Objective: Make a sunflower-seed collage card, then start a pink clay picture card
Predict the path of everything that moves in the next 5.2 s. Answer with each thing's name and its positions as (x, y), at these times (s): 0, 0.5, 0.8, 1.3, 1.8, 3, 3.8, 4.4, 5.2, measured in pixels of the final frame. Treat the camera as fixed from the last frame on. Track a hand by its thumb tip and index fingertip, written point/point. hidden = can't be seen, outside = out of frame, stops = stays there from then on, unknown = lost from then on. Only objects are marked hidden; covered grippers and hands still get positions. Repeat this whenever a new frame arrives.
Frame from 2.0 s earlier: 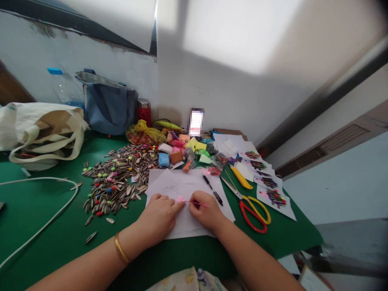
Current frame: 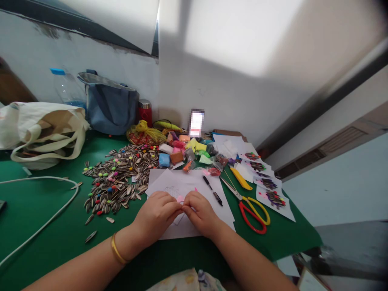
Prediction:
pink clay sculpting tool: (196, 192) (196, 191) (196, 191) (196, 191) (195, 208) (198, 203) (197, 192) (199, 209) (200, 192)
left hand: (182, 209)/(182, 209) (181, 209)/(180, 210) (181, 211)/(181, 210) (181, 211)/(181, 211) (180, 208)/(183, 207) (180, 222)/(175, 222) (180, 212)/(185, 211) (176, 205)/(177, 208) (177, 203)/(182, 204)
right hand: (184, 206)/(184, 212) (182, 208)/(183, 211) (182, 210)/(182, 212) (181, 210)/(182, 212) (185, 207)/(186, 209) (190, 202)/(191, 206) (182, 210)/(180, 213) (194, 197)/(189, 197) (206, 199)/(197, 191)

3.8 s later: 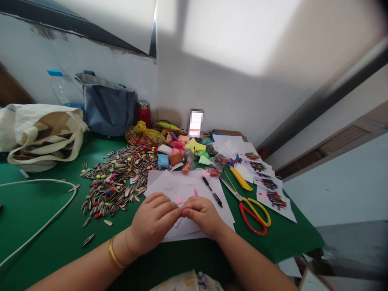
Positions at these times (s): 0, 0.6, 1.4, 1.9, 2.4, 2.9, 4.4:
pink clay sculpting tool: (196, 193) (198, 211) (199, 194) (196, 200) (195, 205) (194, 212) (198, 202)
left hand: (178, 215)/(183, 213) (174, 207)/(175, 211) (176, 206)/(180, 206) (175, 203)/(174, 206) (180, 205)/(180, 205) (183, 208)/(183, 212) (183, 227)/(184, 223)
right hand: (181, 212)/(179, 216) (193, 199)/(188, 199) (205, 200)/(197, 192) (193, 199)/(189, 191) (186, 204)/(182, 201) (182, 212)/(179, 207) (194, 201)/(188, 198)

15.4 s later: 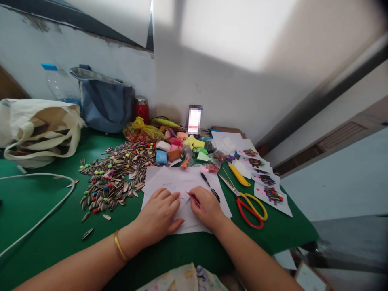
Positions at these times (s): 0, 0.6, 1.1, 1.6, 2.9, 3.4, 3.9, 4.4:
left hand: (181, 220)/(181, 206) (179, 219)/(181, 206) (178, 218)/(182, 198) (180, 220)/(184, 198) (181, 221)/(184, 202) (181, 221)/(184, 201) (180, 221)/(184, 201) (180, 220)/(183, 197)

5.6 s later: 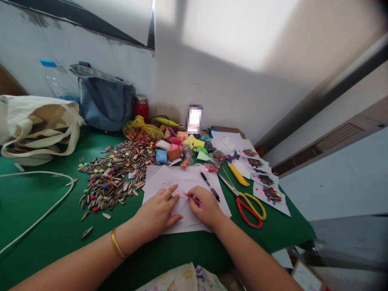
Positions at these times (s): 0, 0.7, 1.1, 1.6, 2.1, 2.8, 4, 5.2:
pink clay sculpting tool: (196, 200) (196, 201) (195, 200) (198, 198) (196, 203) (196, 217) (192, 203) hidden
left hand: (179, 215)/(181, 197) (180, 214)/(180, 196) (181, 216)/(179, 195) (178, 213)/(182, 191) (171, 214)/(182, 192) (161, 204)/(163, 195) (162, 199)/(171, 196) (164, 198)/(171, 195)
right hand: (193, 200)/(187, 197) (192, 199)/(187, 197) (192, 199)/(187, 197) (194, 192)/(188, 188) (190, 197)/(184, 187) (192, 210)/(184, 199) (188, 202)/(184, 203) (186, 198)/(180, 191)

